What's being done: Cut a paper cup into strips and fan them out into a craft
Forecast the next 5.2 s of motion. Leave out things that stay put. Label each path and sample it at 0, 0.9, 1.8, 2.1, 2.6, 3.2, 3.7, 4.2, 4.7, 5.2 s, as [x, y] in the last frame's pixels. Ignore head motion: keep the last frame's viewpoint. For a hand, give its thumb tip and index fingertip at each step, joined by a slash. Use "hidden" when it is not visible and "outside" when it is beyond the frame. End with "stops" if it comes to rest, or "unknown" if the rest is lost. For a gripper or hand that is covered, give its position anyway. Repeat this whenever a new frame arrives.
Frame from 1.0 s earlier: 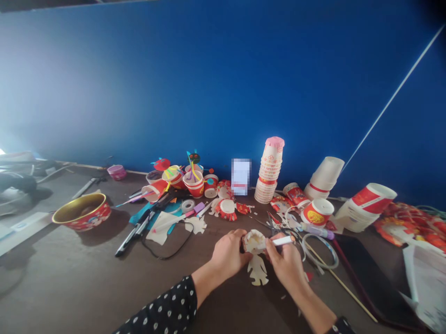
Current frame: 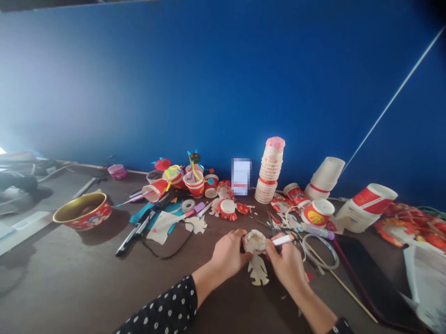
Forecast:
white marker with orange ends: [280, 240] [279, 241] [278, 236] [276, 236] [272, 237] [270, 238] [271, 234] [272, 235] [265, 227] [267, 229]
left hand: [248, 256]/[247, 237] [249, 257]/[247, 237] [247, 232]/[249, 224] [253, 236]/[252, 234] [256, 238]/[256, 239] [257, 239]/[258, 240] [258, 236]/[257, 231] [250, 243]/[244, 237] [252, 238]/[249, 240] [256, 243]/[252, 238]
right hand: [267, 239]/[269, 246] [267, 240]/[269, 247] [283, 231]/[281, 235] [281, 231]/[282, 236] [276, 235]/[275, 239] [273, 235]/[272, 240] [273, 232]/[276, 237] [275, 241]/[267, 231] [265, 240]/[259, 230] [264, 241]/[261, 234]

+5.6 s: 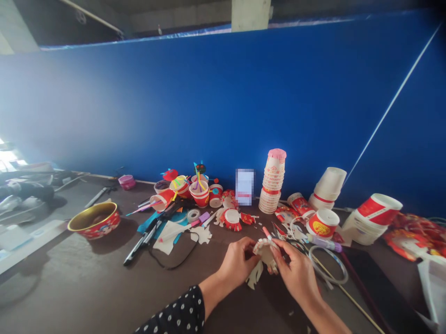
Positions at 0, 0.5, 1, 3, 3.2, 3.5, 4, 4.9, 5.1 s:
white cut paper cup figure: [261, 257] [259, 252] [218, 213] [219, 213] [221, 212] [225, 213] [227, 211] [230, 209] [231, 210]
left hand: [259, 257]/[260, 251] [255, 250]/[251, 256] [217, 214]/[217, 220] [214, 211]/[211, 212] [216, 213]/[213, 214] [217, 216]/[217, 215] [219, 218]/[221, 212] [227, 227]/[231, 213] [227, 226]/[230, 215]
right hand: [275, 248]/[272, 242] [276, 245]/[272, 235] [265, 245]/[259, 235] [229, 216]/[225, 214] [230, 220]/[228, 215] [233, 219]/[230, 212] [235, 219]/[231, 213] [235, 216]/[236, 210] [237, 217]/[236, 213]

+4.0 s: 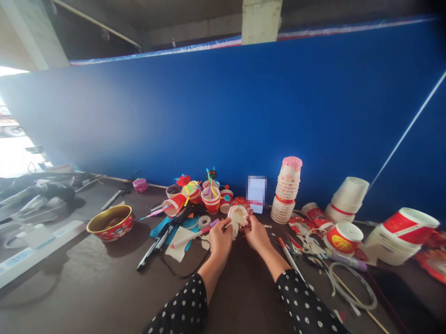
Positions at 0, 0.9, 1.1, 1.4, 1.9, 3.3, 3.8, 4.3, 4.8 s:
left hand: [230, 226]/[232, 219] [238, 236]/[243, 221] [238, 235]/[242, 223] [238, 233]/[240, 226] stops
right hand: [247, 227]/[242, 221] [247, 224]/[248, 218] [248, 225]/[248, 221] [257, 216]/[256, 218] [290, 173]/[308, 165] unknown

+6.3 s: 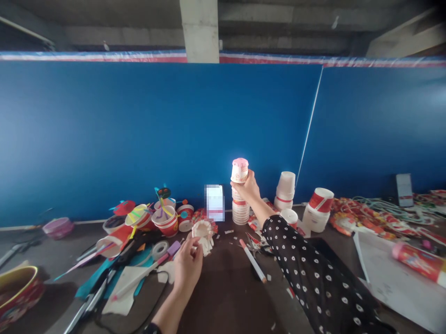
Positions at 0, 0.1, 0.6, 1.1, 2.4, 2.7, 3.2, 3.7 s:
white paper cup with red print: [240, 172] [239, 172] [242, 167] [249, 191] [236, 256] [236, 256] [229, 251] [228, 251]
pink cup cover: [240, 162] [240, 163] [242, 159] [257, 182] [253, 251] [258, 248] [271, 240] hidden
left hand: [199, 245]/[200, 240] [199, 245]/[201, 240] [199, 247]/[200, 240] [208, 245]/[206, 238] [235, 259]/[236, 261] [233, 258]/[234, 258] [225, 253]/[226, 250] [221, 250]/[223, 247]
right hand: [233, 182]/[245, 171] [233, 183]/[244, 172] [235, 173]/[246, 167] [242, 200]/[250, 187] [247, 255]/[246, 238] [254, 245]/[250, 238] [266, 241]/[264, 240] [263, 259]/[264, 264]

